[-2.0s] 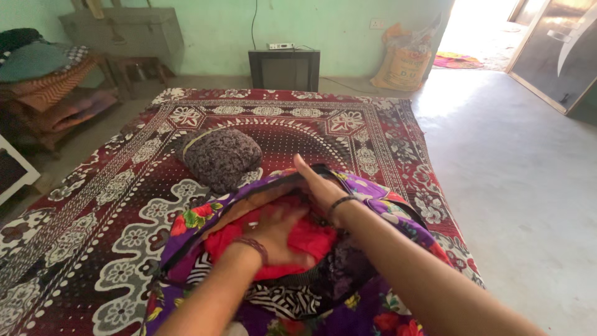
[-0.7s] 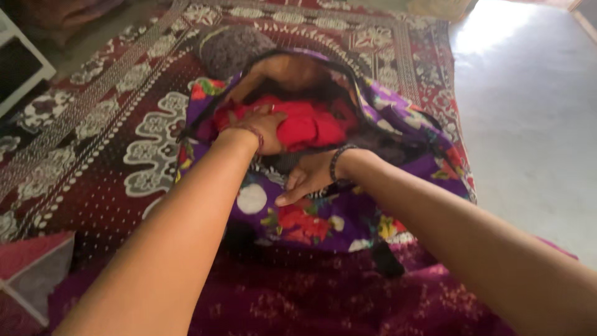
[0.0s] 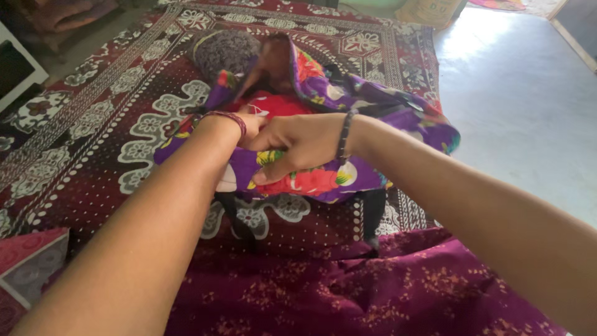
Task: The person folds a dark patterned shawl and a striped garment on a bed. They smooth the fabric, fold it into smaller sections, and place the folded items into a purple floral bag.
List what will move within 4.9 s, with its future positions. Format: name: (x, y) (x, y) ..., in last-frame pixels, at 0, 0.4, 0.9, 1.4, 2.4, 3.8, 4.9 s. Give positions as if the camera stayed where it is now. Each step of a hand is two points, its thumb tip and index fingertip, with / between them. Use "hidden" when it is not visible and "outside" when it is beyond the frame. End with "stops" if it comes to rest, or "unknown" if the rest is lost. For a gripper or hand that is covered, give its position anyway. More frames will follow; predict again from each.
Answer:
purple floral duffel bag: (308, 131) (320, 148) (322, 172) (312, 178) (313, 173) (319, 158) (319, 158)
red T-shirt with white letters: (275, 105) (292, 129) (291, 139) (292, 132) (292, 125) (293, 167) (292, 174)
left hand: (266, 152)/(273, 120) (280, 166)/(275, 128) (279, 162)/(274, 112) (275, 142)/(287, 116) (285, 127)/(281, 115) (284, 193)/(270, 150) (284, 197)/(267, 148)
right hand: (258, 183)/(281, 170) (300, 223)/(306, 215) (310, 158)/(299, 104) (348, 74)/(337, 56) (302, 135)/(311, 130) (307, 187)/(307, 144) unknown

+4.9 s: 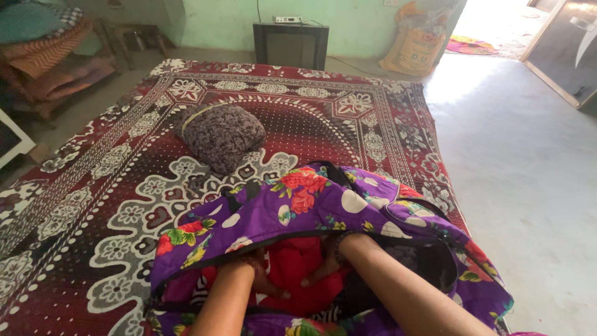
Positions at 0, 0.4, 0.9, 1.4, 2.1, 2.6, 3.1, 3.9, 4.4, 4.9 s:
purple floral duffel bag: (322, 261) (322, 261) (322, 261) (322, 261) (328, 267) (323, 273) (329, 272) (324, 262) (315, 271) (321, 267)
red T-shirt with white letters: (294, 275) (297, 277) (294, 273) (298, 271) (291, 269) (272, 263) (276, 263) (276, 263) (304, 277) (280, 255)
left hand: (287, 301)/(265, 236) (289, 303)/(267, 240) (288, 300)/(268, 244) (281, 292)/(271, 235) (299, 272)/(306, 229) (332, 286)/(325, 215) (392, 262)/(393, 239) (380, 250)/(378, 220) (306, 299)/(300, 229) (314, 281)/(316, 229)

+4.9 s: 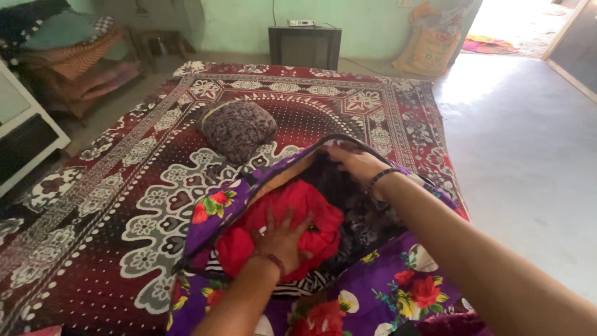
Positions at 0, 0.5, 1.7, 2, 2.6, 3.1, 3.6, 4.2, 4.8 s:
red T-shirt with white letters: (280, 229) (300, 210) (338, 214) (332, 215) (341, 225) (345, 226) (343, 243) (350, 230) (355, 235)
dark grey ribbed garment: hidden (282, 244) (282, 244) (282, 244) (282, 244) (286, 232) (286, 241) (297, 241) (322, 204)
left hand: (311, 256)/(314, 211) (294, 180)/(282, 174) (312, 178)/(311, 153) (301, 166)/(298, 144) (297, 167)/(290, 148) (304, 191)/(303, 163) (264, 251)/(259, 198) (273, 223)/(277, 215) (319, 192)/(320, 173)
right hand: (331, 149)/(324, 151) (338, 155)/(336, 147) (354, 161)/(358, 158) (322, 246)/(337, 185) (362, 238)/(348, 206) (319, 232)/(331, 194) (322, 225)/(323, 204) (338, 211)/(342, 205) (335, 222)/(337, 203)

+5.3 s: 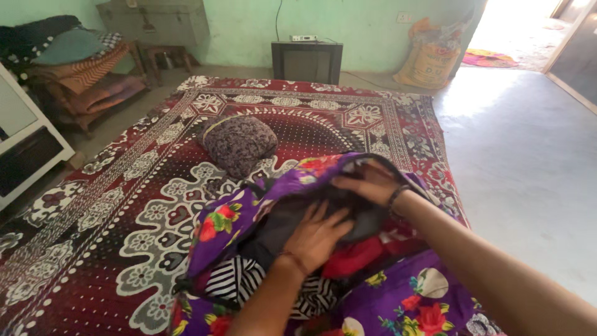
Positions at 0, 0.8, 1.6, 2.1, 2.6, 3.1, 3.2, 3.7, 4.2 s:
dark grey ribbed garment: (303, 222) (283, 245) (284, 245) (290, 266) stops
left hand: (332, 235)/(350, 223) (268, 196)/(273, 187) (268, 237)/(263, 228) (265, 276)/(257, 253) outside/(285, 290) outside/(307, 329) outside/(300, 326) (301, 271)/(290, 243) (304, 257)/(292, 233)
right hand: (338, 184)/(342, 176) (317, 234)/(319, 219) (283, 232)/(289, 206) (317, 257)/(322, 228) (314, 279)/(336, 246) (312, 279)/(338, 254) (311, 279)/(331, 249) (307, 266)/(312, 226) (307, 272)/(320, 238)

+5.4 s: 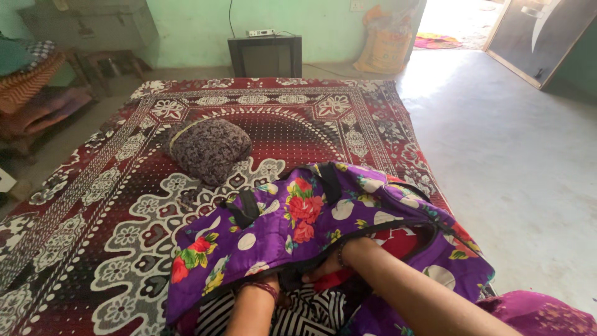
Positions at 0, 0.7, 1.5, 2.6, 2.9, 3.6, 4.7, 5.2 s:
purple floral duffel bag: (322, 257) (322, 257) (308, 219) (419, 293) stops
dark patterned shawl with gold trim: (209, 149) (209, 149) (209, 149) (207, 134) (219, 167) (234, 82) (272, 240) (256, 220)
left hand: (301, 249)/(289, 232) (295, 284)/(285, 270) (232, 158)/(236, 164) (214, 153)/(215, 139) (211, 136)/(209, 125) outside (250, 177)/(252, 164) (213, 97)/(217, 84)
right hand: (306, 285)/(304, 251) (297, 271)/(295, 239) (255, 182)/(249, 189) (236, 176)/(228, 133) (240, 186)/(238, 125) (284, 46)/(285, 1) (280, 170)/(271, 140) (244, 212)/(252, 162)

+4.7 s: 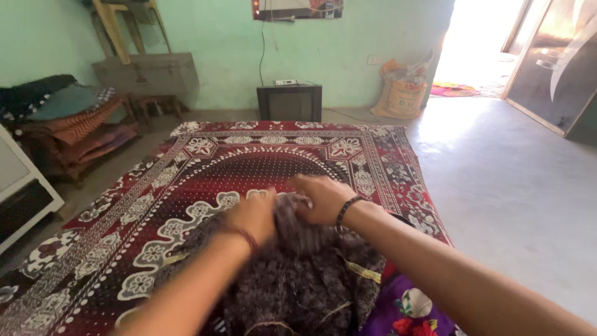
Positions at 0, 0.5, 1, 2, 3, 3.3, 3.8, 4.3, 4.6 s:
dark patterned shawl with gold trim: (285, 271) (272, 250) (270, 253) (260, 214) (291, 239) (285, 254) (276, 248) (273, 249) (278, 243)
left hand: (269, 213)/(272, 202) (244, 147)/(248, 138) (278, 311)/(275, 297) (138, 198)/(123, 168) (305, 182)/(295, 170) (293, 222)/(287, 206) (283, 228)/(279, 217) (283, 173)/(285, 161) (262, 162)/(260, 154)
right hand: (294, 207)/(288, 183) (261, 242)/(272, 200) (293, 255)/(289, 224) (314, 165)/(322, 140) (305, 163)/(298, 161) (306, 193)/(303, 187) (297, 171)/(303, 169) (307, 179)/(276, 166) (318, 171)/(308, 173)

